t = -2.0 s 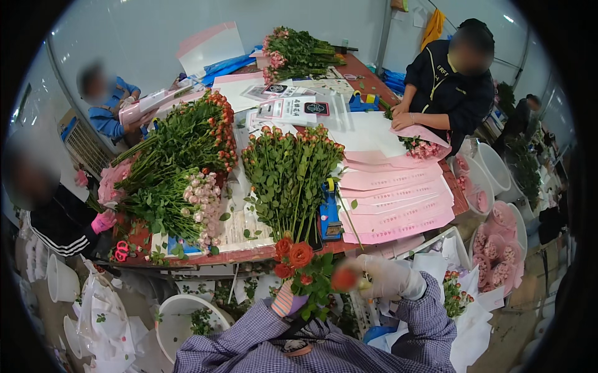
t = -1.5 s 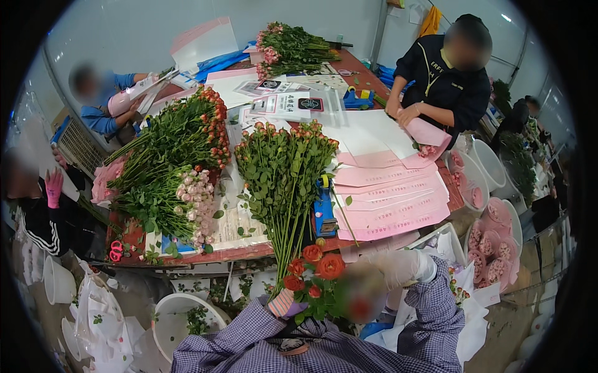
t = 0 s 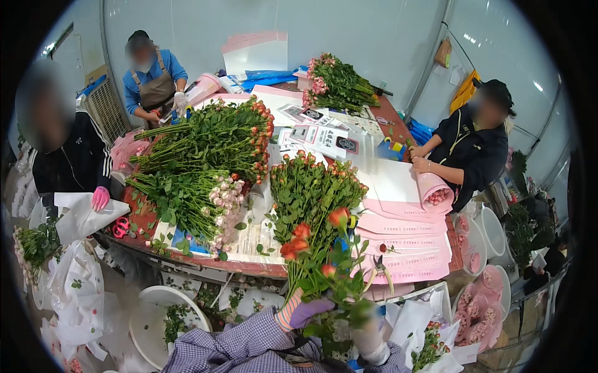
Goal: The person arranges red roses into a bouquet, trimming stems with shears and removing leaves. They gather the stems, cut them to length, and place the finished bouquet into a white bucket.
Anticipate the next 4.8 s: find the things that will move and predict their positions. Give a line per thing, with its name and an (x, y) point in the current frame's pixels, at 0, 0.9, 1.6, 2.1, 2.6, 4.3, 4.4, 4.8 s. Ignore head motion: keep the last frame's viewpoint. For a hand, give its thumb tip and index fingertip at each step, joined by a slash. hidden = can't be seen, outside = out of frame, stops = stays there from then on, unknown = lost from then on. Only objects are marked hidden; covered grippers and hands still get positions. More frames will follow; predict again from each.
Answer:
bouquet of red roses: (304, 263) (284, 266) (239, 270) (267, 267) (264, 269) (285, 280) (285, 279) (271, 272)
red spray rose stem: hidden hidden (337, 215) (360, 216) (382, 223) hidden hidden hidden
left hand: (332, 304)/(337, 275) (302, 288)/(316, 289) (264, 286)/(261, 299) (288, 288)/(284, 303) (289, 293)/(283, 308) (307, 311)/(310, 298) (305, 310)/(307, 298) (289, 297)/(293, 281)
right hand: (351, 316)/(346, 306) (315, 329)/(314, 314) (321, 233)/(326, 234) (354, 259)/(357, 259) (358, 270)/(361, 255) (308, 317)/(304, 290) (305, 315)/(302, 290) (286, 310)/(292, 277)

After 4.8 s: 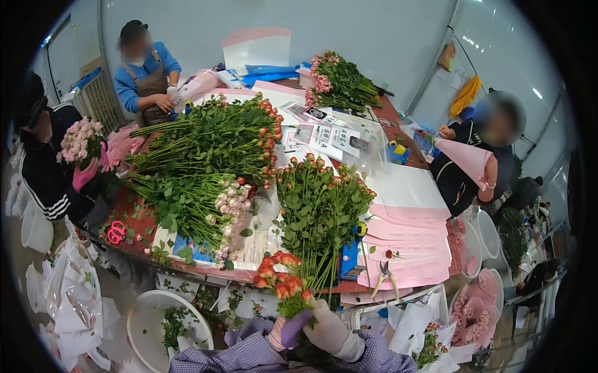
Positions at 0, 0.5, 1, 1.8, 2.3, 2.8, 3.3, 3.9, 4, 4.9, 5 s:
bouquet of red roses: (288, 287) (258, 279) (264, 275) (310, 288) (303, 290) (300, 295) (286, 302) (305, 291) (313, 284) (319, 288) (312, 290)
cream-handled pruning shears: (385, 276) (385, 276) (385, 276) (385, 276) (385, 276) (385, 276) (385, 276) (387, 283) (390, 293) (347, 341) (346, 341)
red spray rose stem: hidden (342, 219) (420, 198) (401, 290) (365, 313) (342, 306) (318, 313) (330, 291) (338, 286) stops
left hand: (308, 312)/(309, 295) (276, 296)/(285, 304) (284, 299)/(290, 299) (323, 315)/(331, 314) (327, 321)/(333, 314) (327, 339)/(335, 316) (307, 324)/(311, 312) (321, 317)/(323, 305) (327, 312)/(331, 300) (329, 308)/(336, 300) (326, 307)/(334, 301)
right hand: (304, 324)/(311, 292) (327, 237)/(342, 234) (412, 214)/(406, 214) (394, 316)/(400, 301) (366, 327)/(371, 312) (345, 333)/(349, 320) (355, 296)/(360, 282) (387, 279)/(384, 275) (389, 293)/(385, 285) (347, 339)/(355, 320) (344, 339)/(349, 323)

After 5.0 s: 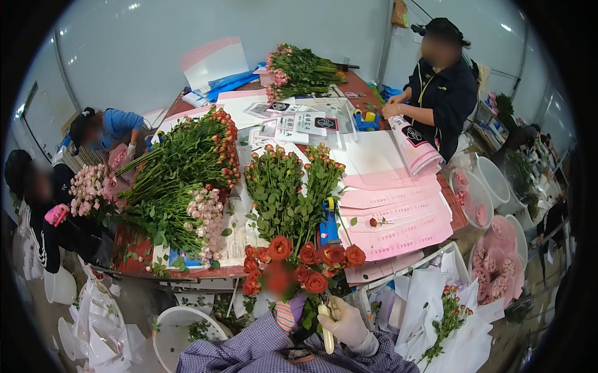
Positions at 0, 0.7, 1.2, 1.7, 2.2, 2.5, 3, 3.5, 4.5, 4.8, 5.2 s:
bouquet of red roses: (285, 272) (294, 278) (283, 271) (287, 297) (311, 295) (315, 295) (322, 304) (316, 292) (332, 273) (335, 273) (335, 268)
cream-handled pruning shears: (326, 319) (334, 324) (326, 321) (365, 307) (375, 315) (382, 311) (368, 317) (368, 312) (376, 298) (379, 300) (357, 294)
red spray rose stem: (316, 266) (334, 273) (308, 263) (331, 334) (358, 332) (364, 329) (368, 350) (364, 339) (376, 324) (381, 326) (386, 315)
small rosebud sprig: hidden hidden hidden hidden hidden hidden hidden (379, 252) (360, 220) stops
left hand: (302, 287)/(311, 280) (300, 285)/(306, 276) (305, 290)/(305, 281) (298, 325)/(305, 330) (321, 306)/(330, 291) (314, 293)/(328, 284) (316, 294)/(334, 285) (318, 298)/(333, 291) (342, 304)/(346, 276) (342, 303)/(347, 277) (334, 289)/(342, 274)
right hand: (320, 318)/(327, 300) (334, 318)/(334, 303) (328, 314)/(318, 307) (369, 319)/(355, 295) (366, 329)/(348, 307) (384, 325)/(365, 298) (382, 336)/(366, 312) (377, 326)/(364, 305) (389, 307)/(368, 287) (387, 308)/(366, 291) (382, 315)/(362, 284)

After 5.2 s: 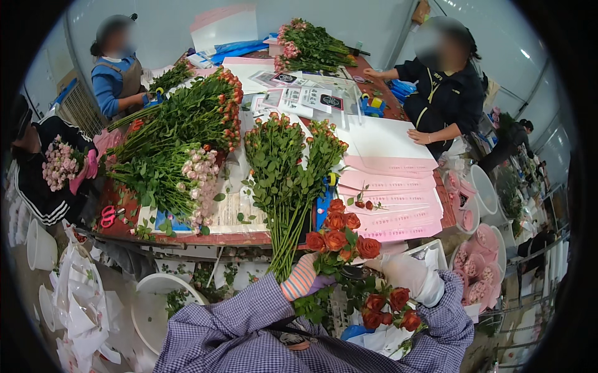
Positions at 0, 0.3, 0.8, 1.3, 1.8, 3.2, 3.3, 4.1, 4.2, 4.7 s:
bouquet of red roses: (335, 244) (325, 241) (277, 233) (287, 227) (280, 245) (268, 233) (267, 234) (198, 252) (197, 251) (210, 238)
cream-handled pruning shears: (360, 273) (374, 276) (364, 221) stops
red spray rose stem: (381, 298) (373, 294) (317, 285) (317, 240) (333, 289) hidden hidden hidden hidden hidden
red spray rose stem: hidden hidden hidden hidden hidden hidden hidden (320, 176) (325, 169) (350, 119)
left hand: (332, 266)/(341, 252) (328, 266)/(332, 245) (290, 254)/(298, 248) (292, 249)/(301, 237) (292, 261)/(308, 252) (297, 269)/(299, 256) (296, 268)/(300, 254) (225, 267)/(232, 265) (224, 267)/(230, 264) (234, 258)/(245, 259)
right hand: (381, 297)/(364, 263) (378, 289)/(366, 262) (363, 225)/(373, 221) (315, 276)/(311, 260) (318, 270)/(310, 262) (329, 301)/(322, 275) (326, 302)/(318, 277) (313, 202)/(314, 204) (317, 203)/(320, 202) (340, 171)/(345, 162)

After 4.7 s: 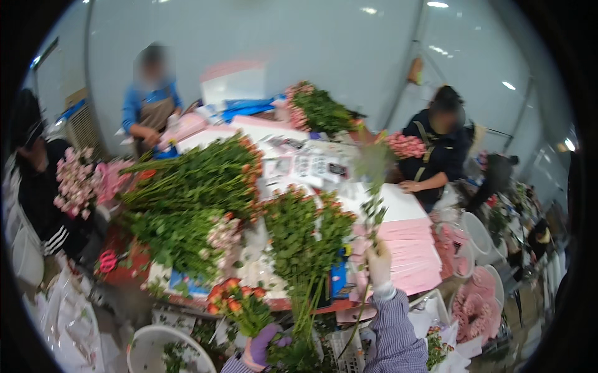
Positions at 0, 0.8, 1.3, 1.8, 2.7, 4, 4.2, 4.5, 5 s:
bouquet of red roses: (245, 308) (313, 304) (321, 318) (290, 320) (304, 319) (321, 288) (323, 292) (324, 291) (311, 295)
cream-handled pruning shears: (374, 286) (374, 286) (374, 286) (374, 286) (371, 284) (362, 347) (364, 347) (373, 349) (397, 294)
red spray rose stem: (374, 200) (365, 311) (361, 345) (338, 347) (349, 343) (376, 290) (380, 291) (382, 294) (359, 309)
left hand: (271, 327)/(280, 327) (342, 335)/(345, 321) (331, 337)/(341, 320) (307, 336)/(315, 331) (326, 341)/(327, 326) (330, 311)/(349, 310) (328, 310)/(348, 311) (326, 308)/(348, 307) (338, 324)/(338, 313)
right hand: (365, 247)/(368, 238) (361, 339)/(357, 329) (353, 346)/(348, 334) (343, 343)/(332, 332) (361, 293)/(384, 281) (378, 327)/(348, 336) (382, 326)/(350, 337) (385, 333)/(354, 343) (390, 295)/(394, 300)

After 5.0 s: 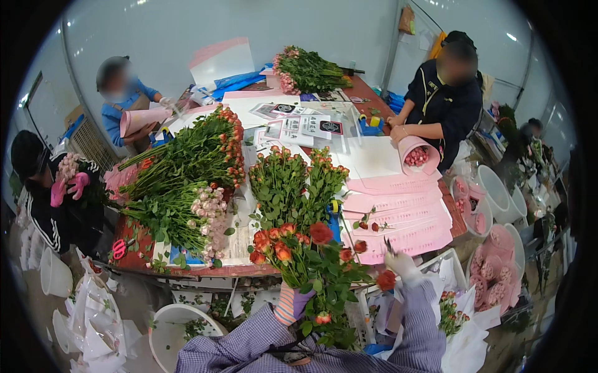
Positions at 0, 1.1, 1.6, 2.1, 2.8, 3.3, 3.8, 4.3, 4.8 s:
bouquet of red roses: (288, 256) (300, 258) (309, 262) (295, 266) (211, 284) (223, 263) (266, 250) (308, 266) (316, 269)
cream-handled pruning shears: (392, 254) (375, 247) stops
red spray rose stem: (341, 270) (420, 257) (339, 272) hidden hidden hidden hidden hidden hidden
red spray rose stem: hidden hidden hidden hidden (321, 197) (337, 167) (358, 218) (299, 292) (355, 294)
left hand: (317, 288)/(319, 276) (336, 286)/(342, 284) (327, 297)/(336, 281) (323, 315)/(329, 300) (241, 301)/(239, 312) (250, 288)/(246, 298) (290, 283)/(303, 282) (321, 299)/(328, 288) (320, 292)/(333, 291)
right hand: (384, 255)/(392, 261) (402, 316)/(405, 301) (355, 337)/(359, 312) (339, 336)/(333, 311) (306, 235)/(311, 234) (343, 228)/(342, 225) (337, 283)/(337, 267) (321, 314)/(325, 286) (341, 302)/(343, 288)

